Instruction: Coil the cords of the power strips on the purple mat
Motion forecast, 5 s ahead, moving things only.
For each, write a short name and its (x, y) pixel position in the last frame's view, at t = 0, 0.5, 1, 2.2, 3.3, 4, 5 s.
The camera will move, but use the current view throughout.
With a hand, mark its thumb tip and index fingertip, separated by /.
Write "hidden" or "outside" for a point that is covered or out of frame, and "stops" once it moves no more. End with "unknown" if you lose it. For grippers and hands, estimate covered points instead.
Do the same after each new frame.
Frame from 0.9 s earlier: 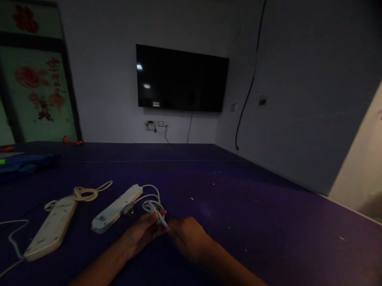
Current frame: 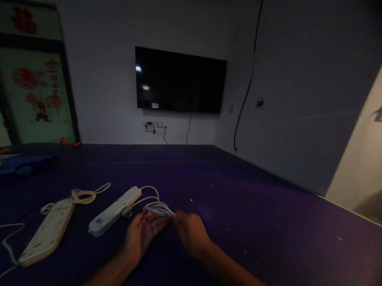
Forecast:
left hand: (150, 207)/(161, 209) (152, 210)/(156, 204) (159, 214)/(161, 217) (161, 213)/(157, 218) (154, 204)/(153, 224) (170, 222)/(165, 228) (178, 258)/(175, 253)
right hand: (173, 215)/(174, 226) (168, 225)/(172, 238) (166, 232)/(170, 245) (166, 232)/(169, 236) (160, 257)/(165, 243) (157, 252)/(165, 241) (174, 214)/(165, 208)

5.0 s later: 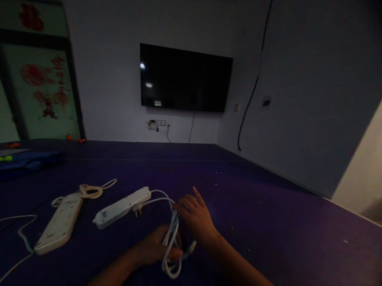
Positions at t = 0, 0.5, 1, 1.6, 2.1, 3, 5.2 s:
left hand: (184, 254)/(180, 249) (174, 218)/(176, 222) (169, 210)/(171, 223) (172, 215)/(173, 225) (173, 217)/(174, 226) (146, 209)/(151, 202) (139, 193)/(138, 206)
right hand: (179, 212)/(170, 206) (208, 190)/(204, 189) (220, 188)/(217, 191) (226, 191)/(228, 189) (209, 186)/(207, 186) (190, 206)/(184, 206) unknown

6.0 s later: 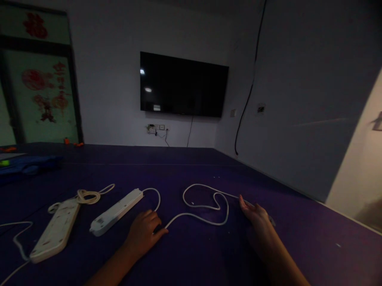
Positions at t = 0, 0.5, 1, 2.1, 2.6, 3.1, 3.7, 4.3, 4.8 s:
white power strip with blue sockets and cord: (118, 211) (118, 211) (118, 207) (149, 208) (138, 200) (157, 234) (161, 250) (148, 204) (149, 206)
left hand: (165, 227)/(159, 230) (162, 218)/(161, 217) (126, 209)/(117, 202) (152, 216)/(150, 202) (137, 211)/(140, 201) (140, 249)/(164, 227) (149, 258)/(168, 251) (146, 211)/(149, 204) (143, 214)/(152, 206)

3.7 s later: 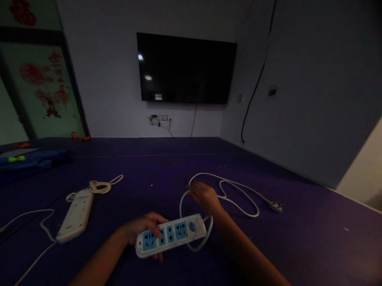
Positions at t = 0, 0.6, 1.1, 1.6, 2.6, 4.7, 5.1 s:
white power strip with blue sockets and cord: (171, 234) (156, 194) (157, 195) (166, 226) (167, 211) (173, 235) (174, 244)
left hand: (160, 241)/(177, 235) (155, 200)/(157, 193) (152, 203)/(160, 195) (150, 234)/(169, 229) (164, 215)/(170, 209) (155, 240)/(172, 233) (161, 248)/(177, 243)
right hand: (187, 193)/(186, 189) (180, 198)/(180, 196) (186, 196)/(182, 194) (182, 209)/(181, 207) (181, 202)/(174, 200) (184, 214)/(186, 216) (184, 215)/(182, 208)

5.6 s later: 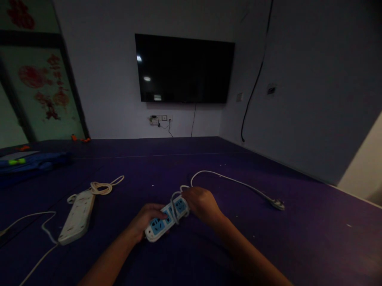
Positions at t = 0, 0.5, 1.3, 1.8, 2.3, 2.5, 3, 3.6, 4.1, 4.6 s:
white power strip with blue sockets and cord: (169, 216) (161, 196) (157, 190) (170, 212) (170, 211) (171, 206) (173, 195) (171, 191) (166, 190) (184, 221)
left hand: (167, 218)/(175, 212) (160, 203)/(162, 197) (152, 201)/(156, 189) (156, 221)/(168, 211) (157, 216)/(169, 211) (161, 206)/(167, 200) (162, 211)/(167, 196) (166, 201)/(165, 198) (155, 197)/(161, 197) (165, 216)/(171, 227)
right hand: (185, 198)/(181, 199) (182, 203)/(171, 192) (178, 202)/(176, 206) (180, 218)/(180, 209) (178, 227)/(177, 210) (179, 222)/(177, 203) (180, 208)/(179, 188) (183, 197)/(179, 188) (180, 198)/(174, 199) unknown

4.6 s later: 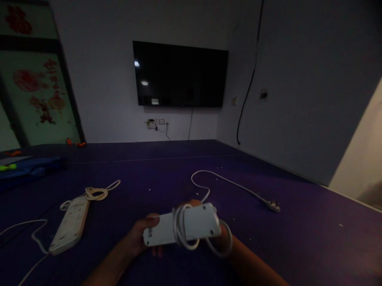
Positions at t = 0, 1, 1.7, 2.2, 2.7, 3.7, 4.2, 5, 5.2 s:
white power strip with blue sockets and cord: (181, 225) (168, 210) (158, 194) (160, 193) (172, 227) (174, 217) (159, 197) (168, 201) (178, 227)
left hand: (162, 220)/(167, 232) (161, 206)/(160, 213) (145, 200)/(151, 200) (145, 201)/(155, 200) (152, 217)/(156, 225) (169, 213)/(165, 225) (149, 202)/(152, 204) (151, 203)/(157, 212) (158, 215)/(160, 228)

